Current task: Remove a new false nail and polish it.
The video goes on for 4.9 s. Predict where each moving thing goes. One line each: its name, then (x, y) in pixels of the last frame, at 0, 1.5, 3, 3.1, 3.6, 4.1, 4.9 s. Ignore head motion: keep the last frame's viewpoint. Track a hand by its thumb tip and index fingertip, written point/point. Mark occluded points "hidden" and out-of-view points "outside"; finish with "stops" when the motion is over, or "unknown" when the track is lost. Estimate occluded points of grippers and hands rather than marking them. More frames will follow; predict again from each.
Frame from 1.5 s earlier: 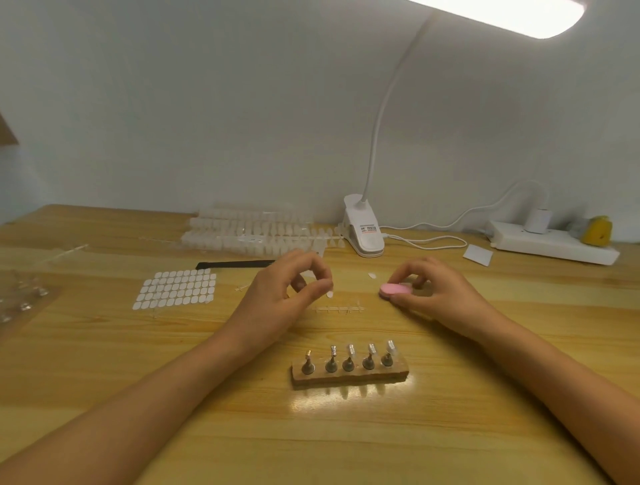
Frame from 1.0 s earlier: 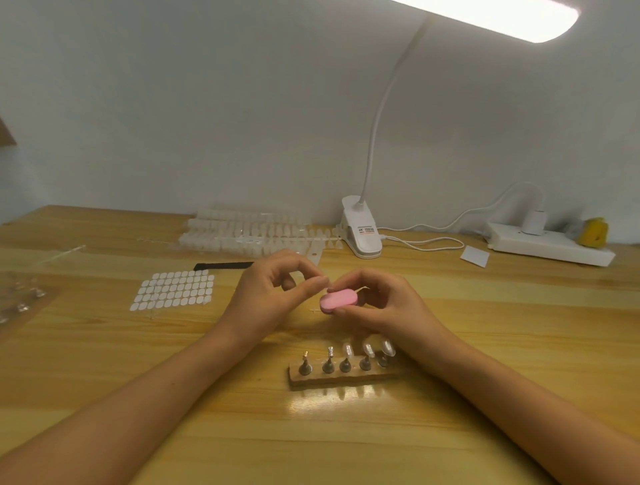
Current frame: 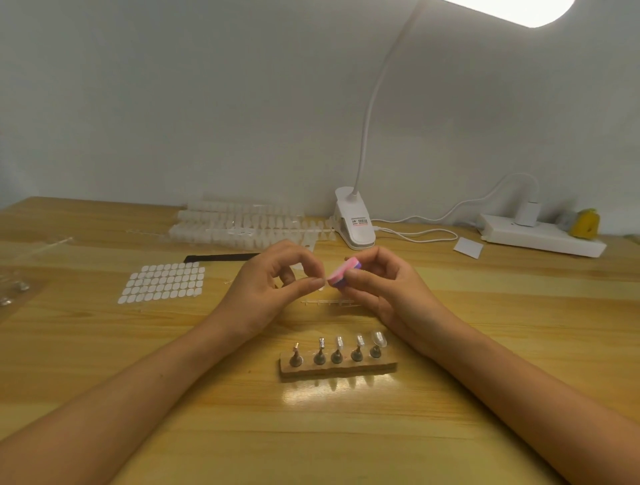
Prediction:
pink nail buffer block: (344, 272) (335, 283) (335, 292) (335, 287) (334, 286) (339, 281) (334, 293)
right hand: (341, 280)/(341, 267) (332, 291)/(337, 276) (333, 289)/(334, 281) (334, 286)/(334, 278) (336, 282)/(334, 276) (336, 279)/(335, 273) (332, 286)/(332, 280)

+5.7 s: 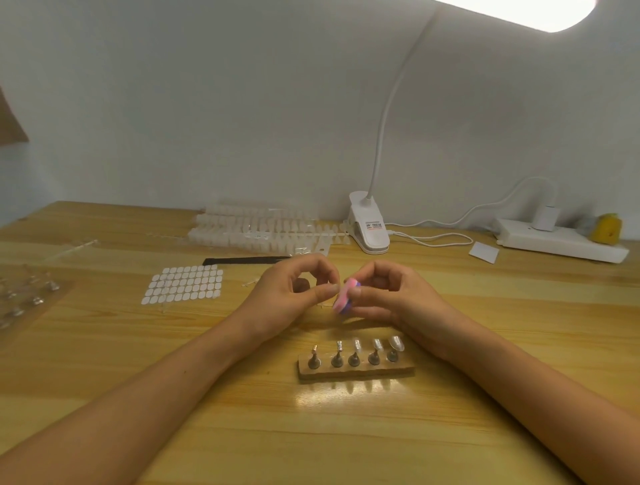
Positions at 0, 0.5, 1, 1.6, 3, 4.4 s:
pink nail buffer block: (346, 296) (351, 287) (340, 306) (350, 286) (338, 308) (346, 293)

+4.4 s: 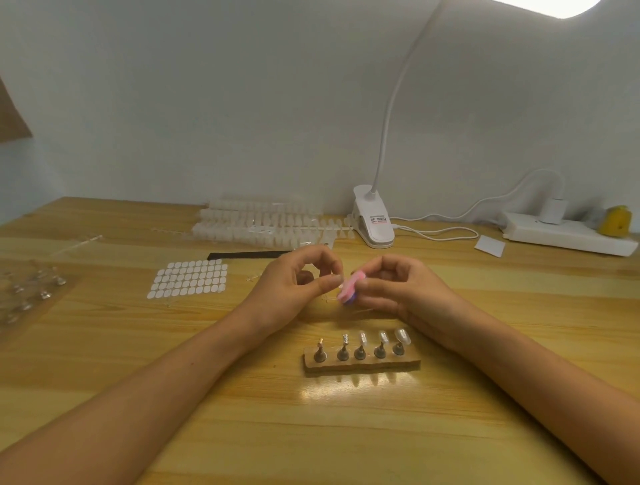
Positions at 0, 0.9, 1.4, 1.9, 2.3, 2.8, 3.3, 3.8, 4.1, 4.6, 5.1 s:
pink nail buffer block: (351, 287) (358, 282) (360, 280) (356, 280) (356, 283) (353, 289) (357, 282) (353, 285) (358, 280) (391, 265) (393, 270)
left hand: (342, 277)/(344, 278) (344, 281)/(347, 282) (345, 282)/(347, 283) (344, 278)/(346, 279) (345, 281)/(348, 280) (344, 278)/(346, 280) (344, 279)/(346, 280) (344, 279)/(346, 280) (344, 279)/(346, 280) (346, 276)/(344, 277) (350, 290)/(352, 289)
right hand: (356, 286)/(352, 278) (359, 277)/(354, 272) (360, 274)/(357, 272) (361, 283)/(357, 272) (362, 284)/(358, 270) (357, 288)/(354, 277) (363, 280)/(362, 270) (358, 284)/(356, 275) (361, 279)/(358, 272) (391, 266)/(398, 254) (349, 304)/(344, 285)

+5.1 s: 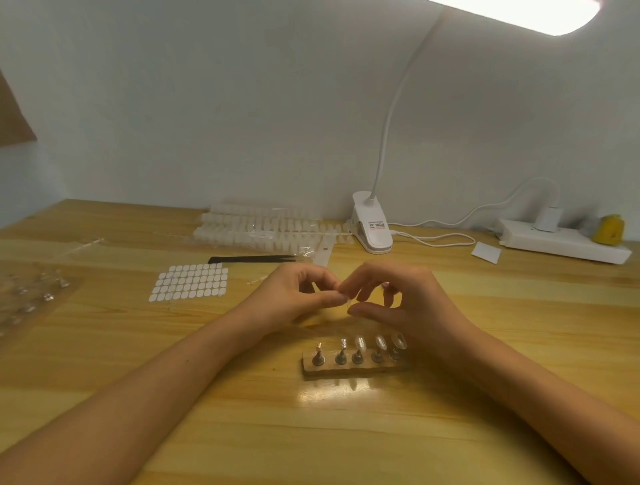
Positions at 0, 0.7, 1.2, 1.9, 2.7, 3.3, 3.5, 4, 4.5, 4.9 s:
clear false nail: (346, 298) (349, 328) (342, 345) (342, 345) (347, 341) stops
clear false nail: hidden hidden hidden hidden hidden hidden hidden hidden (365, 304) (369, 291)
thin clear plastic nail strip: (345, 304) (345, 304) (345, 304) (345, 304) (345, 304) (345, 304) (345, 304) (351, 307) (352, 308) (354, 295)
left hand: (349, 295)/(350, 294) (352, 375)/(348, 346) (350, 357)/(339, 350) (355, 356)/(337, 353) (349, 356)/(336, 351) (328, 375)/(335, 343) (328, 368)/(336, 343) (336, 305)/(345, 291) (345, 302)/(348, 301) (346, 296)/(346, 292)
right hand: (348, 309)/(343, 290) (352, 334)/(351, 325) (341, 353)/(344, 345) (340, 353)/(342, 347) (332, 338)/(343, 341) (388, 281)/(383, 278) (379, 297)/(373, 284) (363, 303)/(363, 289) (370, 303)/(372, 299) (370, 287)/(377, 287)

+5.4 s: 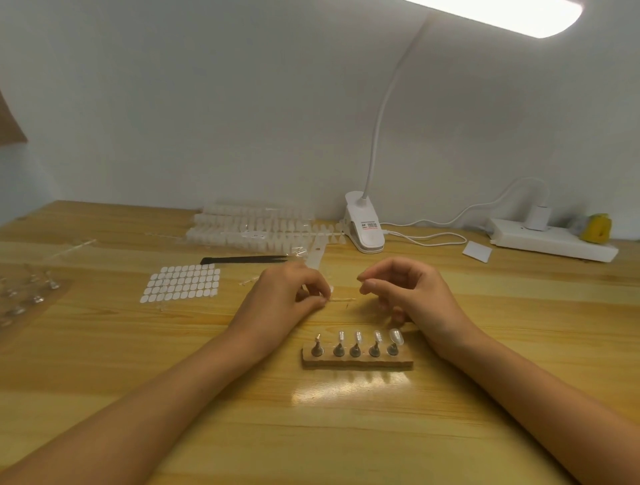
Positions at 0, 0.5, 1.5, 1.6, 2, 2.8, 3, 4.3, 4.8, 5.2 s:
pink nail buffer block: hidden hidden (347, 293) (349, 293) (349, 296) (344, 303) (344, 300) (353, 285) (357, 279) (352, 287)
clear false nail: (359, 283) (343, 292) (343, 287) (343, 287) (345, 286) (341, 293) stops
left hand: (328, 299)/(333, 291) (346, 293)/(339, 289) (346, 289)/(342, 287) (344, 286)/(342, 284) (347, 287)/(345, 284) (347, 293)/(338, 290) (345, 293)/(342, 288) stops
right hand: (365, 283)/(362, 279) (343, 294)/(353, 283) (347, 295)/(347, 281) (345, 289)/(347, 282) (347, 289)/(348, 282) (346, 307)/(347, 289) (345, 307)/(348, 288) (351, 288)/(360, 276) stops

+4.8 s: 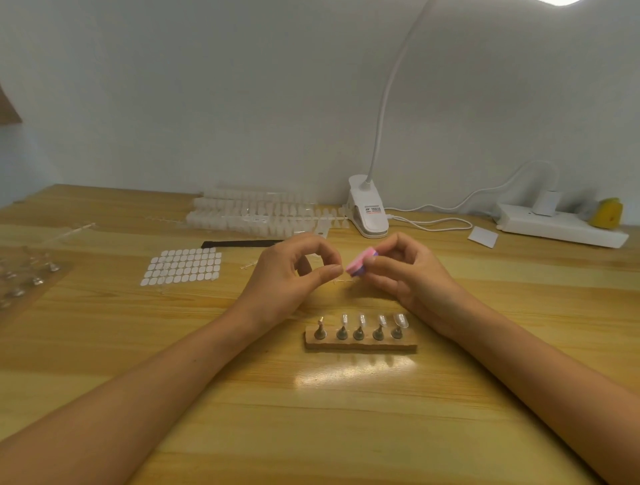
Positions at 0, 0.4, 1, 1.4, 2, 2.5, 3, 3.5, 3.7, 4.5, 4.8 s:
pink nail buffer block: (361, 262) (356, 270) (350, 282) (360, 264) (349, 277) (360, 260) (355, 267) (346, 286) (349, 282) (357, 264) (361, 261)
right hand: (359, 267)/(365, 256) (356, 270)/(362, 259) (352, 278)/(357, 265) (358, 268)/(363, 258) (353, 274)/(358, 262) (359, 267)/(364, 256) (354, 273)/(362, 260) (350, 280)/(356, 266) (353, 277)/(359, 264) (359, 266)/(362, 255) (362, 264)/(367, 254)

